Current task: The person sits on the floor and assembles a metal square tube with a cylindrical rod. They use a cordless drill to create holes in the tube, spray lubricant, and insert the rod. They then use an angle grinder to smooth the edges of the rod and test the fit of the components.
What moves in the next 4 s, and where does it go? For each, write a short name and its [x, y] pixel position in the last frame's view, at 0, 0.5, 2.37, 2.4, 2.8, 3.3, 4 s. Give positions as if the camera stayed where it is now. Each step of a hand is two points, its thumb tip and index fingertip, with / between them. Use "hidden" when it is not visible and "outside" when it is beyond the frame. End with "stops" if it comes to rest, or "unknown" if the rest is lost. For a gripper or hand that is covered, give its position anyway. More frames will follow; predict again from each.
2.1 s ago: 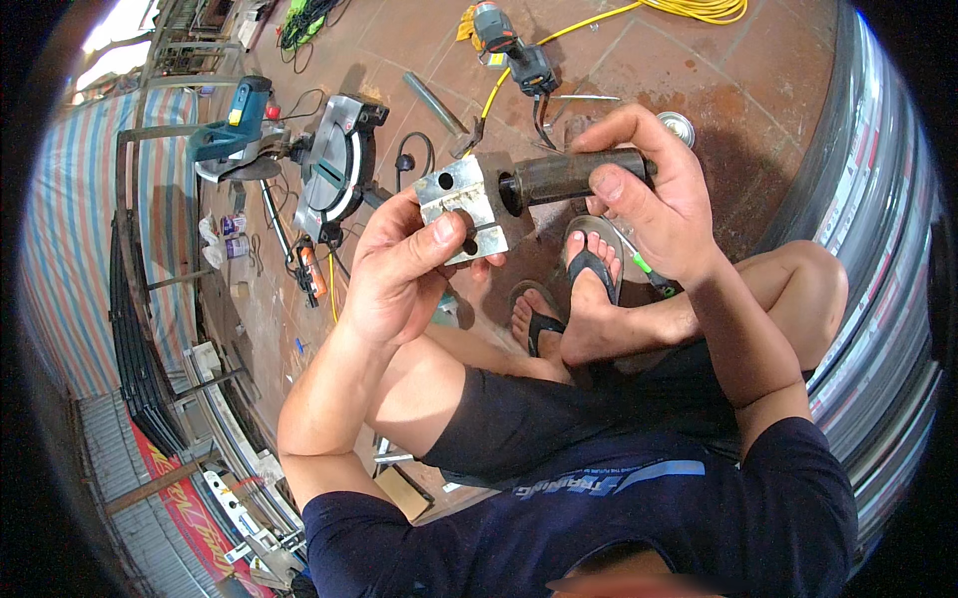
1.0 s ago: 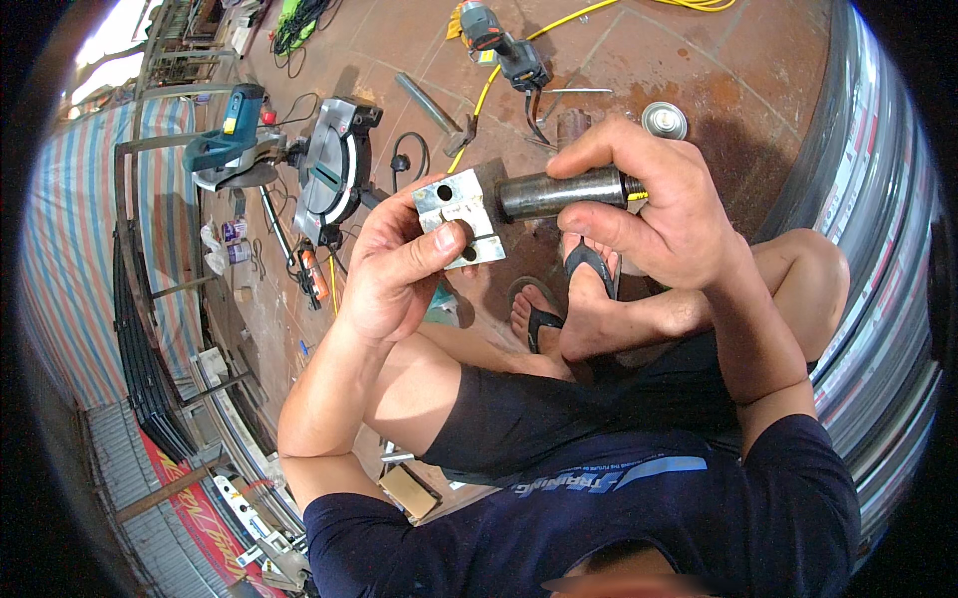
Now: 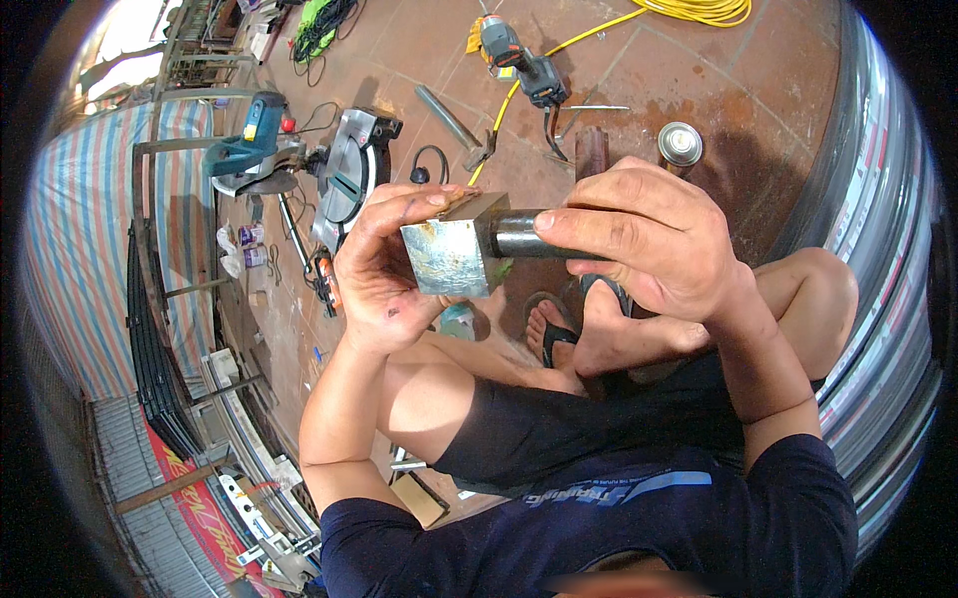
square metal block with holes: [454, 250] [465, 250] [483, 249] [483, 249] [502, 248] [478, 238] [478, 245]
dark cylindrical metal rod: [551, 235] [568, 231] [545, 253] [545, 253] [563, 245] [547, 237] [546, 248]
left hand: [491, 289]/[444, 203] [494, 299]/[448, 201] [474, 216]/[483, 217] [470, 212]/[482, 213] [515, 260]/[483, 220] [466, 219]/[471, 200] [474, 223]/[478, 207]
right hand: [578, 261]/[545, 221] [567, 265]/[551, 204] [524, 279]/[544, 237] [522, 276]/[543, 235] [539, 271]/[557, 249] [529, 267]/[538, 237] [526, 269]/[542, 244]

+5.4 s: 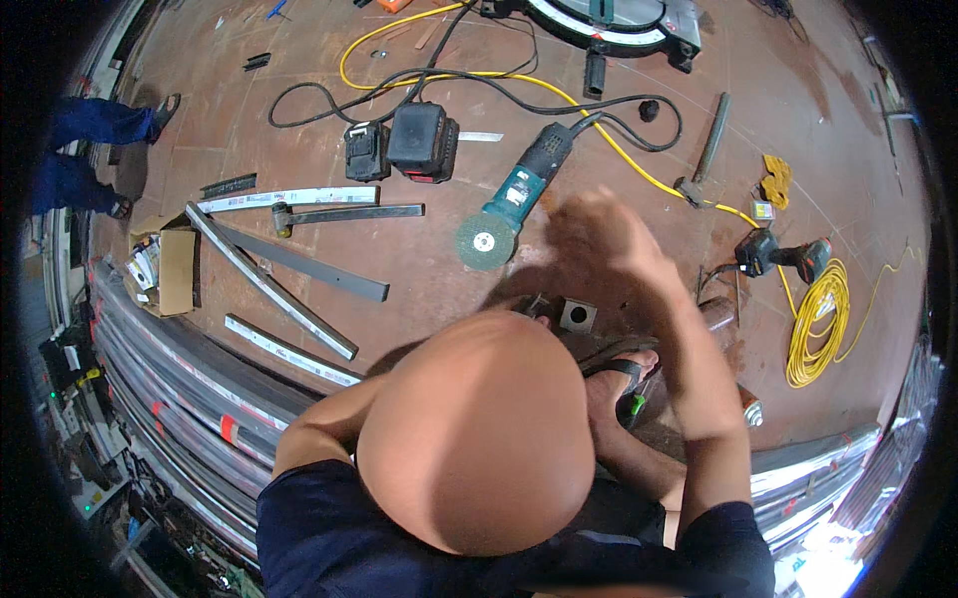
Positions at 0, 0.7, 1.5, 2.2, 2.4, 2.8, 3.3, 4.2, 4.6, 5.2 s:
dark cylindrical metal rod: [531, 306] [501, 250] [674, 380] [678, 366] [672, 361] [634, 373] [523, 216] [689, 256] stops
teal angle grinder with green disc: [521, 190] [601, 218] [710, 353] [712, 364] [702, 364] [669, 355] [676, 353] [654, 329] stops
left hand: [567, 355]/[567, 325] [496, 269]/[491, 249] [652, 399]/[674, 343] [634, 406]/[658, 378] [623, 406]/[644, 378] [631, 386]/[634, 349] [519, 238]/[520, 201] [674, 260]/[696, 232] [664, 264]/[686, 236] [671, 265]/[686, 238]
right hand: [560, 248]/[552, 225] [597, 268]/[601, 232] [727, 329]/[711, 318] [706, 327]/[695, 324] [693, 329]/[683, 325] [681, 331]/[668, 325] [677, 335]/[668, 328] [647, 318]/[649, 306] stops

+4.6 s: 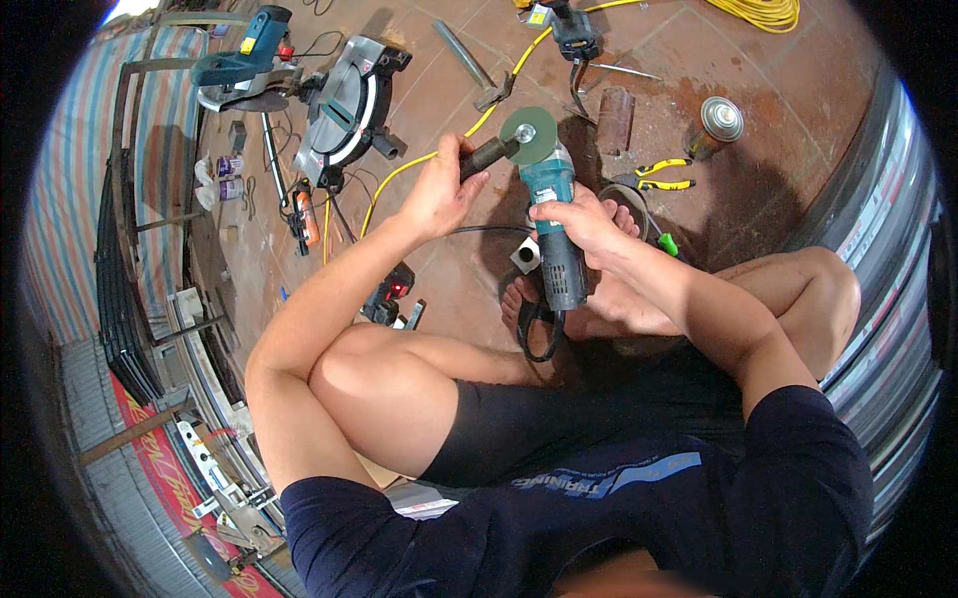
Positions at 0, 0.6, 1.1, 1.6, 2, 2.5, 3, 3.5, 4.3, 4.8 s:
dark cylindrical metal rod: [484, 155] [489, 150] [488, 148] [476, 145] [459, 134] [465, 127] stops
teal angle grinder with green disc: [551, 206] [551, 204] [552, 205] [556, 200] [555, 180] stops
left hand: [483, 178]/[464, 151] [489, 170]/[471, 148] [488, 166]/[470, 147] [478, 155]/[459, 139] [459, 140]/[450, 146] [465, 142]/[443, 136] [469, 141]/[447, 133] [461, 147]/[453, 132] [467, 133]/[446, 117] [471, 142]/[449, 124]
right hand: [532, 211]/[539, 197] [533, 206]/[538, 199] [534, 206]/[536, 198] [536, 204]/[543, 195] [538, 193]/[561, 162] [539, 190]/[568, 160] [540, 192]/[570, 161] [540, 192]/[571, 162] [536, 182]/[537, 172] [537, 176]/[536, 170]

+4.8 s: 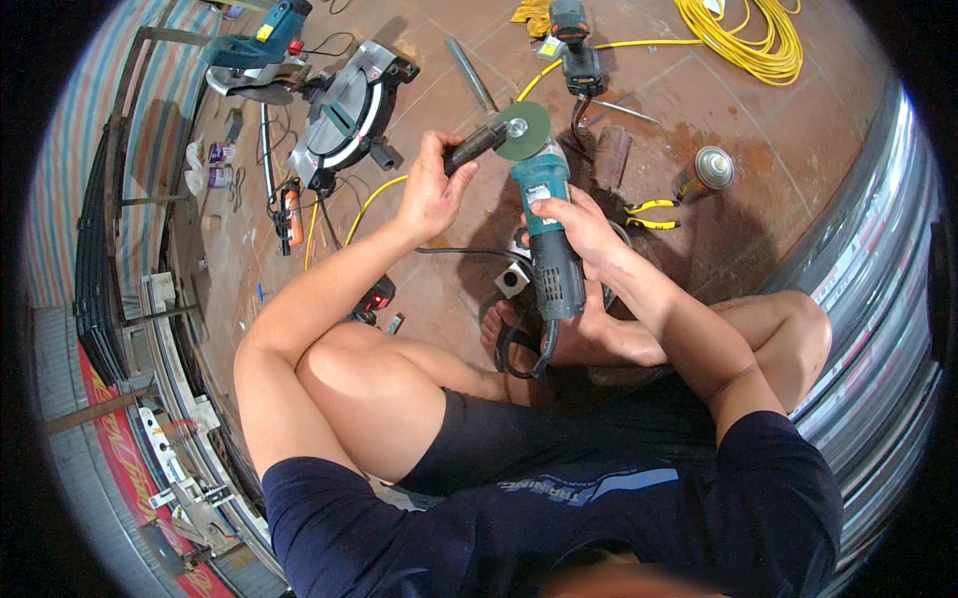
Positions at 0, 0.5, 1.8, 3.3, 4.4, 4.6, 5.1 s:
dark cylindrical metal rod: [474, 145] [475, 146] [483, 147] [491, 149] stops
left hand: [473, 163]/[454, 143] [475, 163]/[455, 143] [488, 156]/[467, 151] [486, 154]/[476, 173] [491, 165]/[472, 160] [491, 164]/[473, 166] [494, 166]/[476, 182]

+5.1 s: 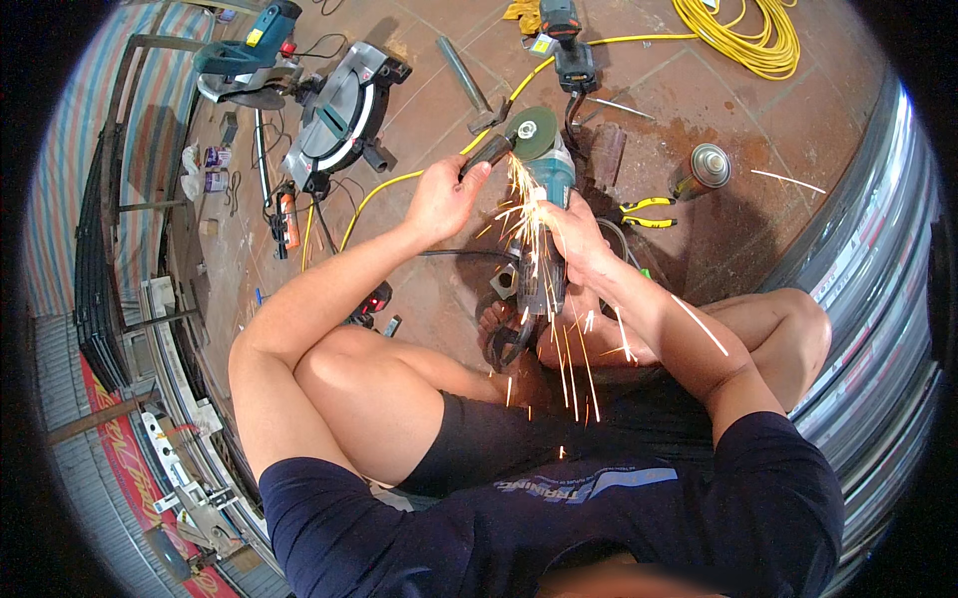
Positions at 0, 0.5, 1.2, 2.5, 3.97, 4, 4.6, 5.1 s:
dark cylindrical metal rod: [485, 155] [492, 166] [481, 157] [497, 162] [516, 216] [515, 217] [452, 210] [459, 201]
teal angle grinder with green disc: [545, 209] [543, 210] [543, 210] [544, 210] [562, 215] [563, 215] [547, 226] [534, 240]
left hand: [486, 167]/[469, 183] [477, 159]/[482, 193] [481, 171]/[475, 186] [477, 156]/[481, 181] [497, 208]/[518, 194] [498, 208]/[517, 195] [456, 224]/[444, 220] [464, 211]/[451, 208]
right hand: [529, 196]/[529, 190] [530, 204]/[534, 200] [526, 207]/[533, 197] [528, 208]/[532, 202] [549, 207]/[552, 205] [548, 207]/[552, 205] [535, 217]/[539, 212] [521, 239]/[526, 226]

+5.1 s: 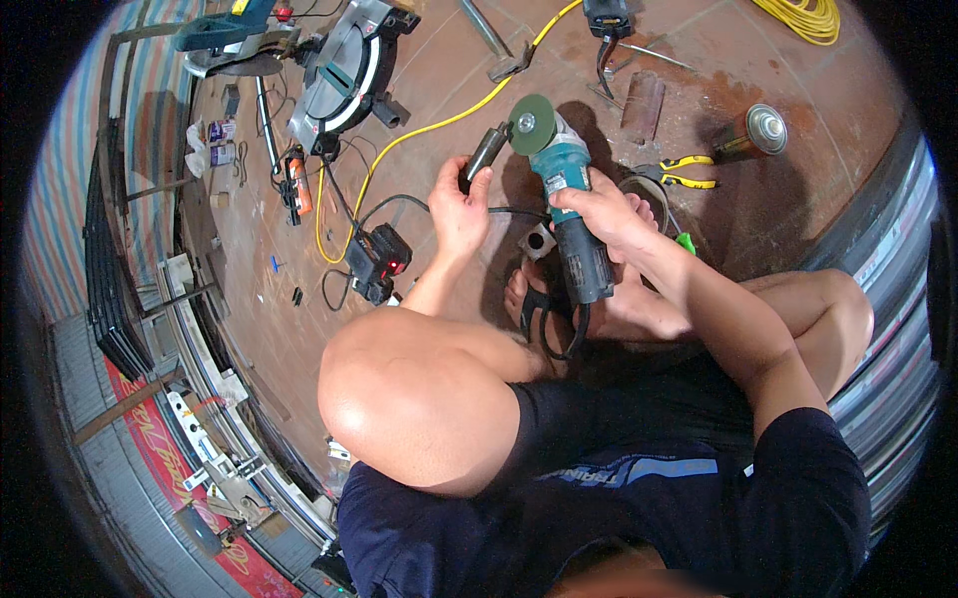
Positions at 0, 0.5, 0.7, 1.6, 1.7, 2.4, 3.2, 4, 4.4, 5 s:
dark cylindrical metal rod: [482, 155] [491, 154] [492, 153] [499, 155] [500, 156] [499, 156] [508, 156] [507, 162] [463, 171] [452, 201]
left hand: [488, 167]/[473, 164] [492, 167]/[483, 165] [490, 166]/[485, 163] [503, 169]/[489, 162] [506, 167]/[490, 160] [504, 169]/[493, 159] [506, 166]/[496, 186] [487, 149]/[493, 192] [438, 167]/[461, 203] [448, 208]/[436, 212]

